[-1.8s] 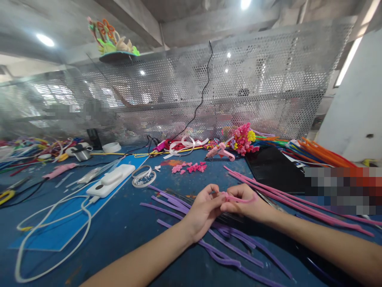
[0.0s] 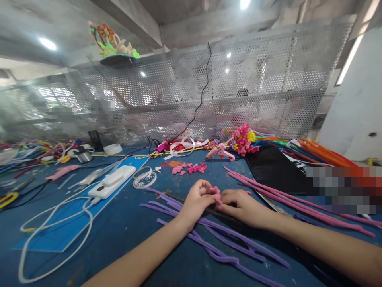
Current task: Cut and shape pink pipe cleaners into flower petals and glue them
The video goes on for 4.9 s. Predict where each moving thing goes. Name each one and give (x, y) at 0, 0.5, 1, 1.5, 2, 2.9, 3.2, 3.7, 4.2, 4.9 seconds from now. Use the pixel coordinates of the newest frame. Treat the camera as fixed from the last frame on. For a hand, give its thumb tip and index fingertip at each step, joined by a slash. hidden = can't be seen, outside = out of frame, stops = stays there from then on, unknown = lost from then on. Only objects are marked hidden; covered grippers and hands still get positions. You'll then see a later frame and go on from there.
short pink pipe cleaner petal: (217, 197) (218, 195) (222, 196) (218, 194) (222, 198) (223, 195) (220, 193) (218, 191) (221, 190) (222, 191)
left hand: (221, 196)/(211, 189) (219, 197)/(210, 187) (222, 196)/(219, 187) (220, 192)/(218, 191) (222, 198)/(224, 198) (227, 200)/(228, 200) (222, 193)/(224, 198) (220, 190)/(220, 198) (224, 193)/(221, 202) (222, 196)/(220, 204)
right hand: (217, 207)/(221, 218) (219, 198)/(221, 203) (220, 190)/(222, 196) (219, 193)/(222, 207) (220, 192)/(225, 205) (223, 191)/(229, 188) (223, 188)/(217, 189) (224, 189)/(219, 190) (232, 177)/(229, 181) (229, 187)/(221, 183)

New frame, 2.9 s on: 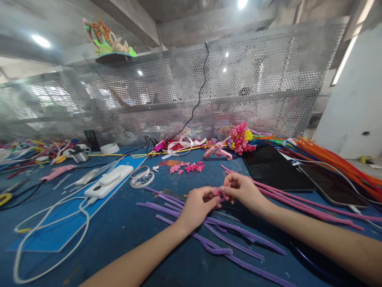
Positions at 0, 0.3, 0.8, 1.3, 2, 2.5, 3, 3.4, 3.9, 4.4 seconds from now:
short pink pipe cleaner petal: (220, 194) (217, 191) (215, 189) (218, 188) (218, 190) (217, 192) (216, 189) (217, 184) (219, 191) (221, 193)
left hand: (223, 198)/(224, 198) (218, 191)/(221, 196) (217, 189)/(217, 196) (221, 192)/(218, 200) (219, 194)/(216, 202) (216, 189)/(214, 198) (214, 188)/(211, 196) (211, 186)/(210, 190) (215, 188)/(216, 190) (218, 189)/(218, 193)
right hand: (219, 189)/(226, 187) (219, 186)/(214, 188) (220, 187)/(216, 189) (229, 176)/(226, 180) (226, 186)/(218, 181) (220, 195)/(222, 200) (220, 192)/(218, 198) (221, 189)/(219, 193) (221, 196)/(220, 200) (221, 201)/(221, 193)

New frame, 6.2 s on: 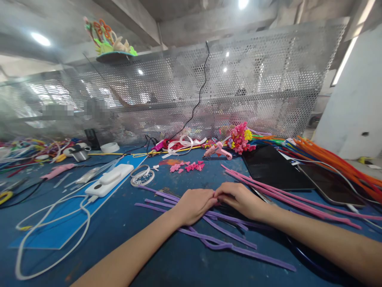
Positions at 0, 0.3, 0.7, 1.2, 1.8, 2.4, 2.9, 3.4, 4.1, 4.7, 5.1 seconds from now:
short pink pipe cleaner petal: (215, 195) (215, 195) (217, 195) (216, 192) (218, 203) (222, 198) (219, 207) (215, 186) (208, 188) (209, 180) (209, 187)
blue-handled scissors: (269, 203) (269, 203) (269, 203) (269, 203) hidden hidden hidden (284, 213) (320, 229) (246, 225) (227, 221)
left hand: (217, 200)/(215, 204) (218, 199)/(214, 205) (218, 196)/(216, 207) (218, 197)/(217, 191) (217, 198)/(211, 205) (214, 197)/(219, 195) (219, 208)/(206, 212) (218, 193)/(217, 201) (212, 188)/(201, 190) (207, 187)/(204, 184) (209, 192)/(198, 188)
right hand: (219, 196)/(214, 201) (219, 199)/(217, 200) (218, 197)/(214, 197) (220, 194)/(223, 201) (223, 202)/(227, 208) (223, 198)/(231, 200) (228, 211)/(230, 220) (286, 216)/(286, 206) (296, 231)/(309, 223) (231, 218)/(254, 235) (217, 208)/(239, 229)

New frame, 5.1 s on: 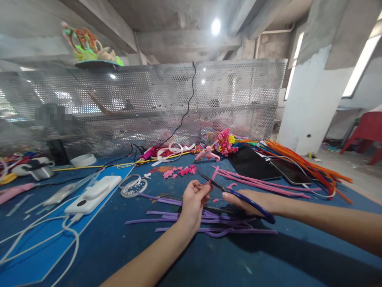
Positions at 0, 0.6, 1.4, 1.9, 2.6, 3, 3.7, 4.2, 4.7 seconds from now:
short pink pipe cleaner petal: (209, 183) (197, 175) hidden hidden hidden hidden hidden hidden hidden
blue-handled scissors: (234, 194) (252, 196) (268, 192) stops
long pink pipe cleaner: hidden hidden (244, 177) (240, 174) (231, 159) (248, 183) stops
left hand: (211, 185)/(200, 185) (197, 175)/(192, 176) (212, 194)/(210, 197) (214, 200)/(210, 202) (208, 187)/(207, 186) (209, 186)/(212, 183) (221, 195)/(224, 191) (213, 185)/(212, 181) (218, 190)/(219, 187)
right hand: (220, 195)/(238, 210) (236, 193)/(254, 202) (243, 182)/(245, 181) (236, 170)/(238, 172) (232, 161)/(229, 163) (220, 185)/(219, 189) (222, 185)/(221, 188) (220, 186)/(217, 187) (222, 186)/(222, 190)

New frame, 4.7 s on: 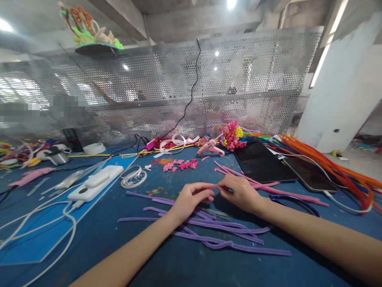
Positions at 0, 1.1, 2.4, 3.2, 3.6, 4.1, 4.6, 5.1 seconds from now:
left hand: (214, 193)/(217, 188) (210, 186)/(208, 186) (210, 197)/(211, 204) (212, 193)/(215, 196) (212, 194)/(215, 198) (212, 195)/(213, 202) (212, 201)/(215, 200) (213, 189)/(211, 198)
right hand: (220, 187)/(219, 192) (214, 192)/(218, 192) (215, 193)/(214, 196) (216, 200)/(215, 198) (215, 202)/(215, 198) (217, 199)/(215, 198) (213, 192)/(219, 199) (218, 189)/(216, 188)

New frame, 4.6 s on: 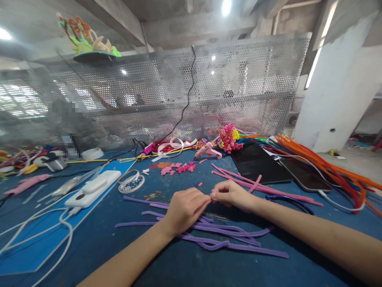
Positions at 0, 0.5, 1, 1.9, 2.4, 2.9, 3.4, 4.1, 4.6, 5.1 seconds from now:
long pink pipe cleaner: (248, 192) (249, 189) (247, 193) (256, 198) (267, 207) (210, 196) (265, 206) stops
left hand: (209, 203)/(212, 202) (209, 192)/(208, 201) (207, 199)/(207, 204) (208, 191)/(208, 190) (209, 196)/(210, 195) (207, 199)/(205, 193) (208, 203)/(208, 196) (211, 190)/(211, 196) (209, 192)/(209, 200) (211, 199)/(206, 201)
right hand: (209, 195)/(216, 202) (214, 192)/(212, 191) (211, 196)/(210, 201) (209, 197)/(212, 195) (209, 197)/(211, 199) (210, 199)/(211, 201) (211, 200)/(213, 205) (213, 192)/(215, 195) (210, 198)/(210, 198) (211, 195)/(210, 198)

